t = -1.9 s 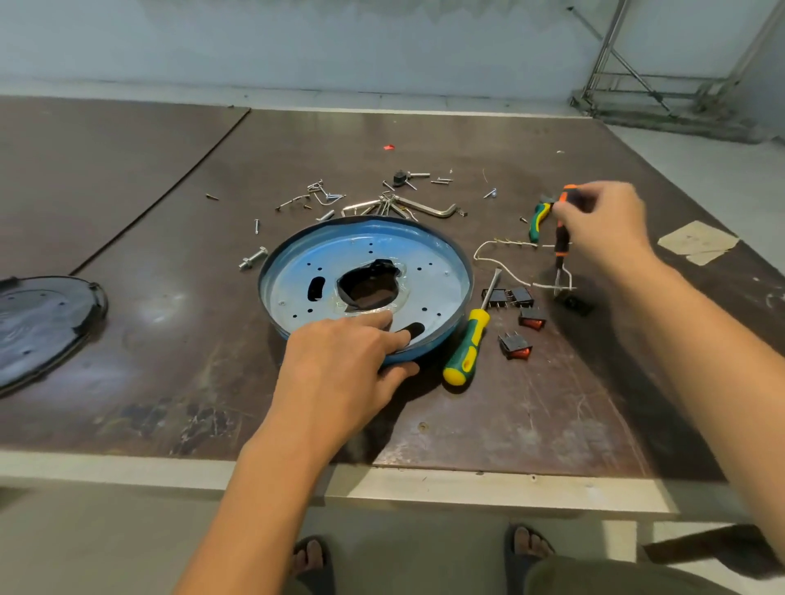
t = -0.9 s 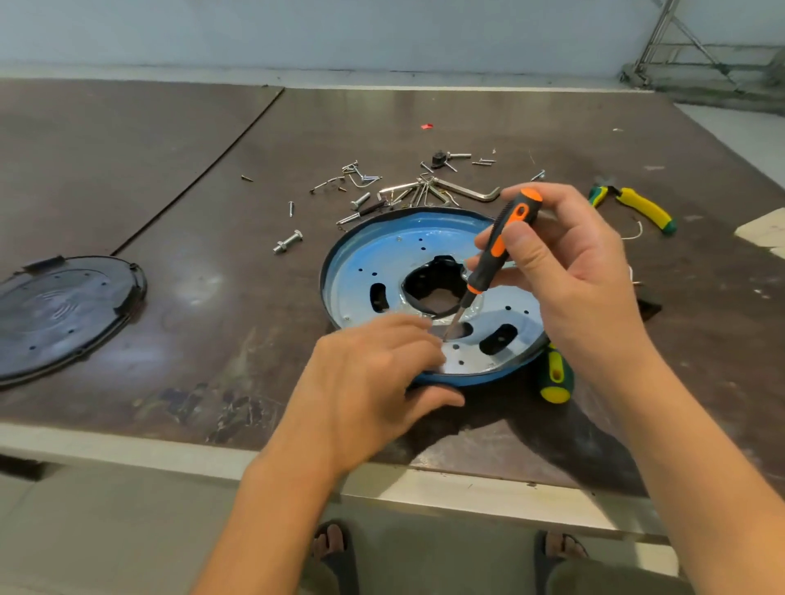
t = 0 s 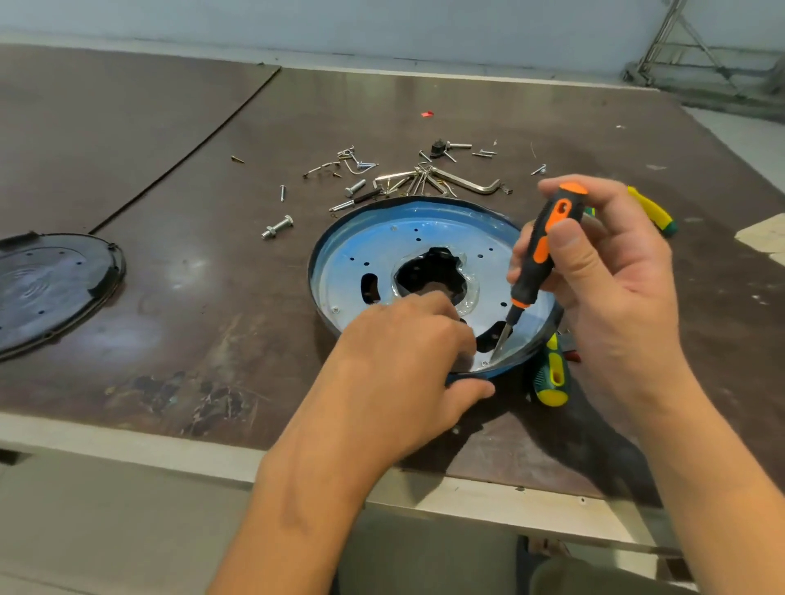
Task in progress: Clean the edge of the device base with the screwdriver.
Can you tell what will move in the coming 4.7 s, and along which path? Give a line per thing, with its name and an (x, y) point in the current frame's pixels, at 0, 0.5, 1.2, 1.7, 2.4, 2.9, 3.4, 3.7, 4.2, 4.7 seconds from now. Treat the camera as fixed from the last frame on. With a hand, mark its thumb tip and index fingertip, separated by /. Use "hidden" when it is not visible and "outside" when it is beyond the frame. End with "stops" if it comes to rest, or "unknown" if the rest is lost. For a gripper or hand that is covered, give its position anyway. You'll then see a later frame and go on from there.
black and orange screwdriver: (535, 266) (543, 273) (526, 269) (533, 280) (513, 281) (519, 275) (524, 272) (521, 273) (527, 274) (537, 281)
left hand: (510, 382)/(481, 359) (496, 382)/(484, 353) (493, 380)/(480, 352) stops
right hand: (558, 219)/(543, 191) (574, 227)/(554, 198) (546, 233)/(534, 176) (526, 227)/(545, 179) (514, 244)/(521, 170) (534, 229)/(532, 169) (550, 223)/(536, 176) (538, 232)/(538, 176) (554, 217)/(544, 177) (544, 216)/(565, 182)

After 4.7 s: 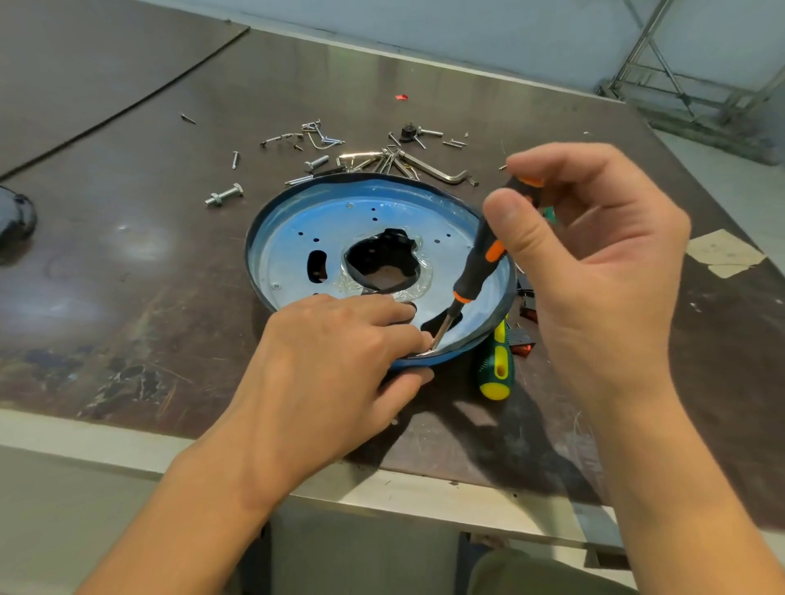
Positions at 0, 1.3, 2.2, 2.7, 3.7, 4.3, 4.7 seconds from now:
left hand: (429, 370)/(423, 347) (424, 376)/(420, 354) (416, 380)/(407, 363) (419, 379)/(407, 364) (417, 381)/(410, 359) (416, 379)/(413, 355) (415, 382)/(415, 355)
right hand: (493, 193)/(516, 156) (523, 208)/(514, 139) (513, 205)/(498, 153) (483, 203)/(499, 158) (510, 198)/(506, 150) (493, 194)/(504, 135) (505, 194)/(503, 143)

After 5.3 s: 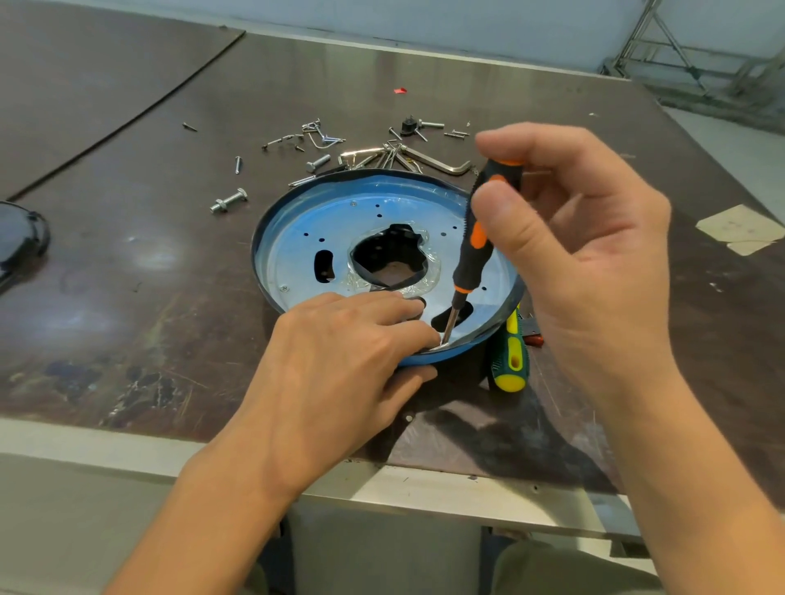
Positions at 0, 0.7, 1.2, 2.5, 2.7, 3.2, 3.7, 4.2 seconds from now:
right hand: (478, 190)/(485, 141) (482, 190)/(495, 134) (496, 196)/(491, 139) (487, 192)/(492, 135) (491, 194)/(496, 129) (480, 199)/(495, 138) (474, 199)/(489, 139) (457, 214)/(493, 145)

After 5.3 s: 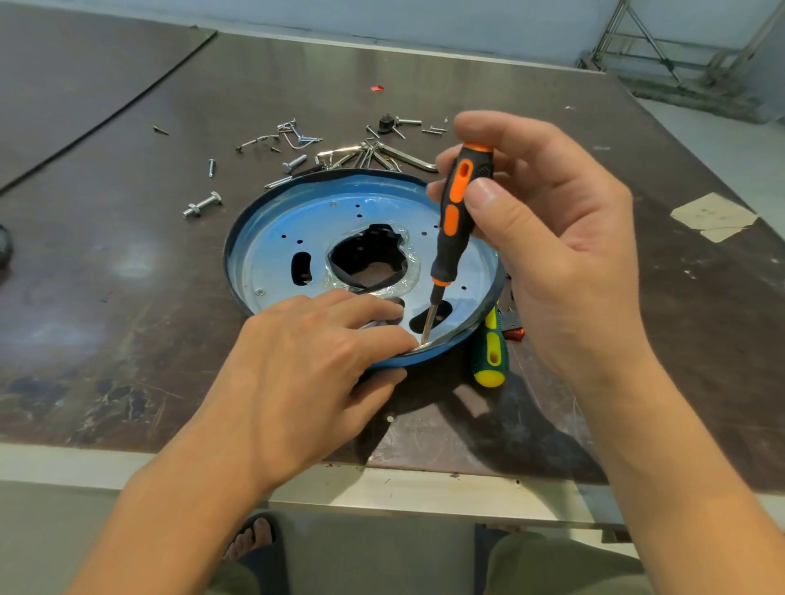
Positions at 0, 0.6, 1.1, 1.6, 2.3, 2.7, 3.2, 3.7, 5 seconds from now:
right hand: (463, 192)/(460, 134) (465, 175)/(469, 129) (489, 174)/(472, 124) (467, 173)/(468, 124) (489, 173)/(477, 134) (493, 160)/(471, 141) (466, 177)/(473, 133) (487, 179)/(472, 127) (486, 161)/(477, 139)

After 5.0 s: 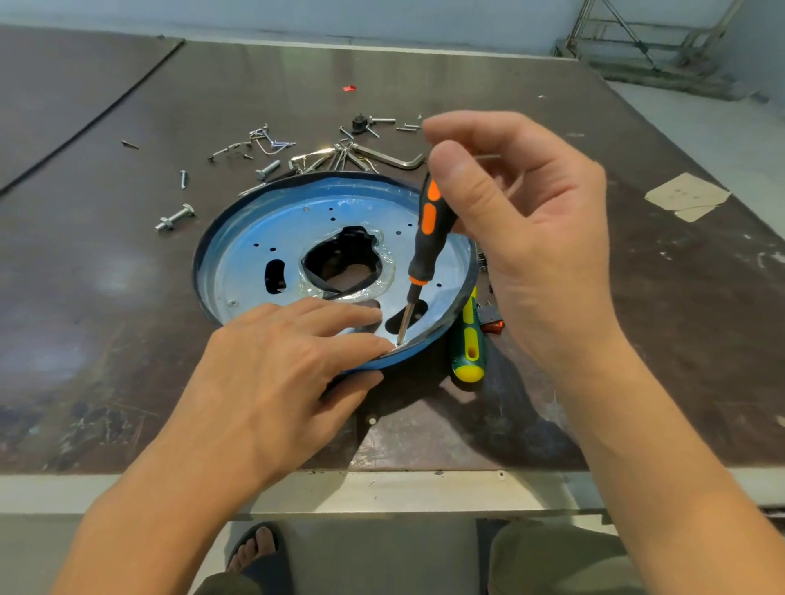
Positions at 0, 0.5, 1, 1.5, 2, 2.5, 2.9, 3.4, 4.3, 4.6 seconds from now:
right hand: (441, 158)/(430, 137) (453, 168)/(444, 120) (452, 168)/(431, 125) (423, 175)/(428, 123) (444, 169)/(439, 116) (450, 151)/(436, 118) (432, 155)/(430, 119) (434, 164)/(434, 121) (444, 154)/(422, 122) (449, 157)/(424, 118)

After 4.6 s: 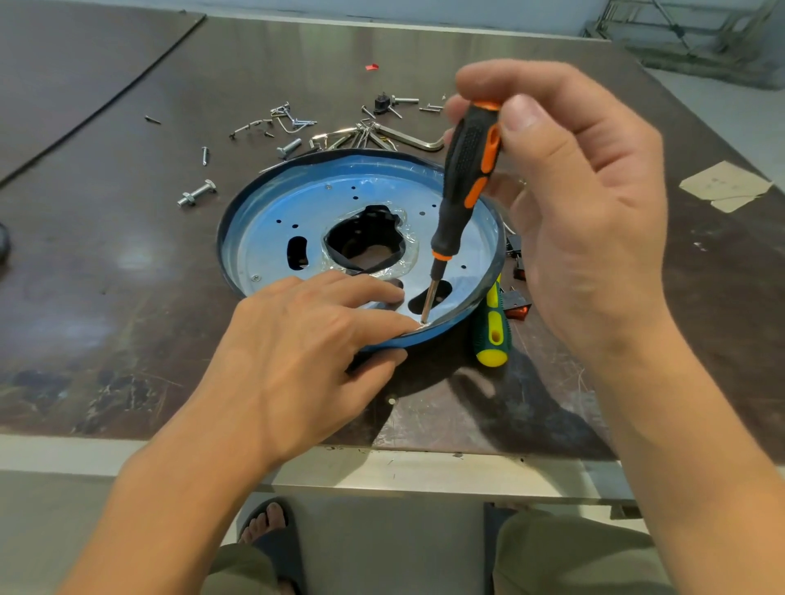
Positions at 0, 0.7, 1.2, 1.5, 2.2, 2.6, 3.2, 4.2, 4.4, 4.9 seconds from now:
right hand: (490, 126)/(466, 83) (477, 120)/(466, 73) (458, 131)/(469, 79) (455, 132)/(475, 64) (479, 115)/(474, 75) (463, 127)/(471, 71) (484, 107)/(467, 78) (494, 130)/(476, 69) (455, 125)/(469, 60) (483, 136)/(469, 71)

